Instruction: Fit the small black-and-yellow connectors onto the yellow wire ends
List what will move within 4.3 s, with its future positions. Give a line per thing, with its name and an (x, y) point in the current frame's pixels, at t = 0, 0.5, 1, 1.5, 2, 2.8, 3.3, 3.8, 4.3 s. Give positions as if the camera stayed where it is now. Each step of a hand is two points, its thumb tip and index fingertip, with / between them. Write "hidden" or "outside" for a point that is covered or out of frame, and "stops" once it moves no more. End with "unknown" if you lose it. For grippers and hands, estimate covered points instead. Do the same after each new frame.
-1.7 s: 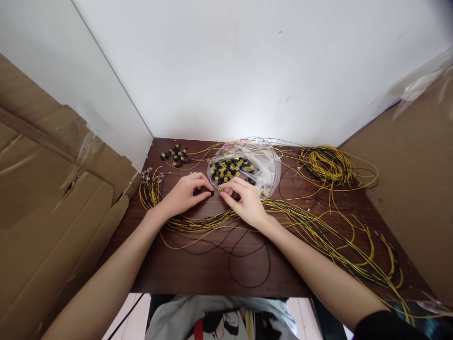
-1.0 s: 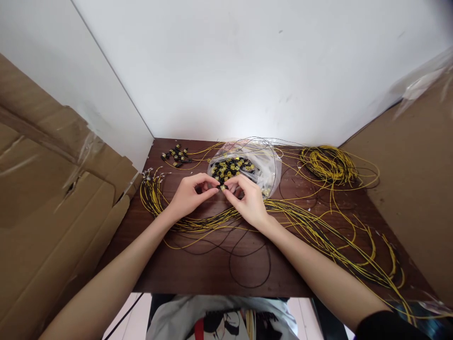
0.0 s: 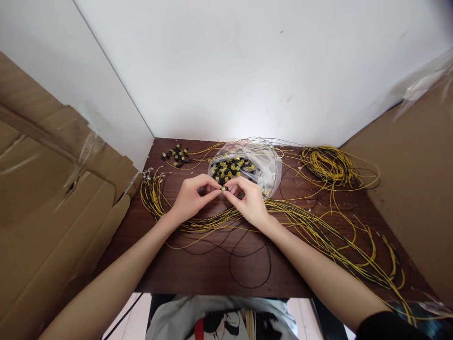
small black-and-yellow connector: (224, 189) (221, 186) (220, 190) (221, 189) (221, 189) (206, 174) (159, 149) (170, 152) (175, 158)
thin black wire: (250, 288) (250, 288) (250, 288) (250, 288) (250, 288) (250, 294) (311, 120) (310, 116) (269, 140)
left hand: (220, 191)/(221, 191) (223, 193)/(225, 180) (226, 198)/(230, 184) (224, 196)/(229, 182) (223, 196)/(229, 182) (207, 178)/(212, 168) (166, 150)/(162, 142) (175, 153)/(172, 145) (180, 161)/(179, 155)
right hand: (225, 192)/(225, 188) (227, 189)/(221, 187) (225, 191)/(225, 185) (226, 190)/(224, 190) (227, 190)/(229, 192) (232, 183)/(230, 181) unknown

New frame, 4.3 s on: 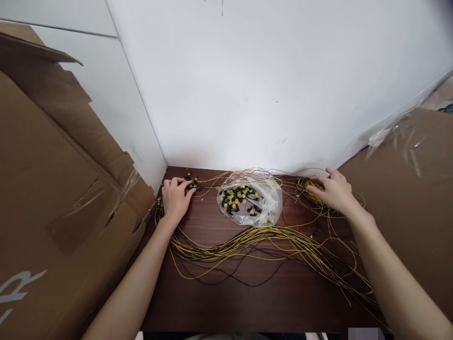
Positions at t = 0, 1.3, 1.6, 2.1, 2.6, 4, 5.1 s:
thin black wire: hidden hidden hidden (186, 237) (208, 247) (198, 220) (194, 212)
left hand: (194, 188)/(192, 182) (179, 203)/(188, 190) (179, 202)/(188, 188) (203, 201)/(206, 188) (238, 224)/(237, 206) (228, 205)/(232, 208) (228, 208)/(227, 206)
right hand: (308, 185)/(311, 179) (233, 232)/(230, 234) (234, 234)/(230, 235) (236, 232)/(230, 230) (240, 226)/(236, 226) (235, 234)/(233, 237) (238, 231)/(235, 233)

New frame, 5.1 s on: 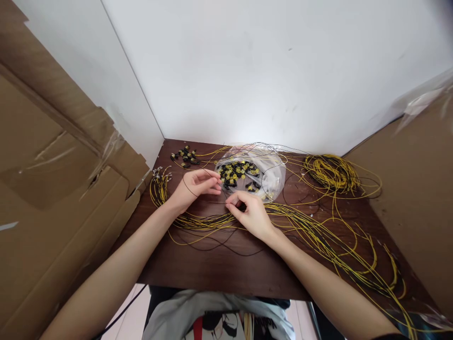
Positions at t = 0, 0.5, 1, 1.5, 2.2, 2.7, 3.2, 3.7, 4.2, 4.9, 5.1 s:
thin black wire: (184, 183) (173, 206) (158, 232) (144, 226) (122, 226) (109, 242) (126, 258) (147, 242) (147, 241) (152, 239) (152, 240)
left hand: (220, 180)/(221, 179) (216, 176)/(219, 181) (230, 195)/(230, 197) (193, 158)/(198, 160) (200, 160)/(204, 169) (174, 151)/(185, 150) (223, 187)/(226, 183) (223, 189)/(228, 188) stops
right hand: (230, 205)/(227, 206) (231, 204)/(228, 206) (231, 204)/(228, 206) (231, 204)/(228, 207) (231, 205)/(228, 206) (232, 204)/(228, 206) (234, 201)/(229, 201) (234, 198)/(228, 198) (240, 192)/(236, 199) (234, 199)/(227, 191) (235, 197)/(229, 191)

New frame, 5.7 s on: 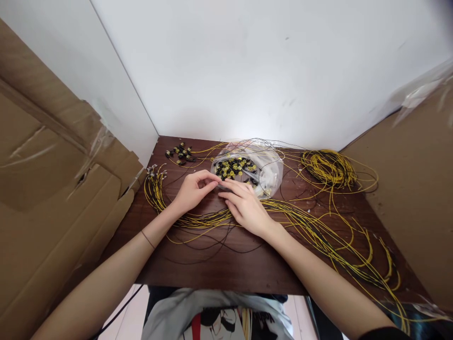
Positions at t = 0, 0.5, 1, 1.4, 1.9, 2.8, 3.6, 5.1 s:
thin black wire: (147, 239) (149, 238) (148, 238) (147, 239) (147, 240) (156, 252) stops
small black connector: hidden hidden hidden (222, 192) (228, 190) (229, 187) (229, 189) (228, 192)
left hand: (218, 183)/(221, 183) (214, 179)/(217, 178) (217, 181)/(219, 179) (218, 181)/(219, 180) (219, 180)/(221, 179) (223, 186)/(228, 184) (227, 190)/(229, 188) (232, 198)/(224, 196)
right hand: (228, 201)/(218, 196) (221, 207)/(212, 196) (221, 208)/(213, 198) (226, 202)/(217, 200) (230, 192)/(227, 189) (233, 191)/(231, 184) (231, 192)/(230, 185) (228, 196)/(225, 189)

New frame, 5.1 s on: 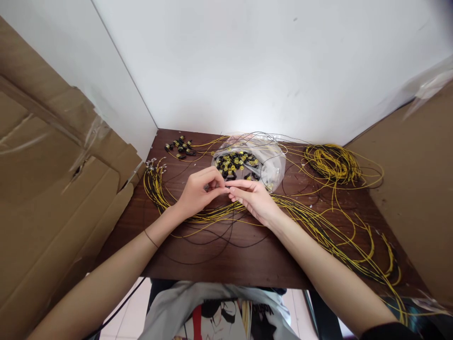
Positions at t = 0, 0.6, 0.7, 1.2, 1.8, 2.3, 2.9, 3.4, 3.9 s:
left hand: (232, 192)/(224, 191) (230, 188)/(229, 187) (228, 186)/(230, 186) (223, 183)/(230, 183) (223, 184)/(227, 184) (223, 185)/(223, 189) (223, 188)/(223, 193) (224, 185)/(224, 187) (225, 184)/(225, 184)
right hand: (229, 190)/(226, 184) (233, 185)/(234, 181) (234, 184)/(235, 181) (232, 183)/(234, 182) (230, 186)/(233, 183) (230, 187)/(231, 185) (229, 189)/(228, 187) (231, 184)/(232, 181) (232, 183)/(234, 180)

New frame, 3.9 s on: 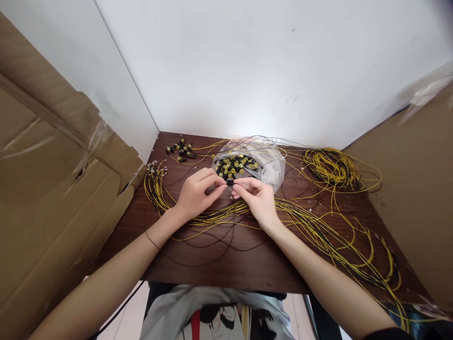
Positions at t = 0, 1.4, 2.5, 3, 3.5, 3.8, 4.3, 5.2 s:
thin black wire: (158, 247) (157, 249) (147, 261) (144, 266) (143, 268) (144, 268) (148, 264) (177, 268)
right hand: (233, 186)/(234, 183) (234, 184)/(234, 185) (241, 180)/(241, 180) (248, 175)/(248, 178) (234, 187)/(232, 189) (234, 186)/(234, 189) (237, 184)/(235, 185) (246, 176)/(243, 178)

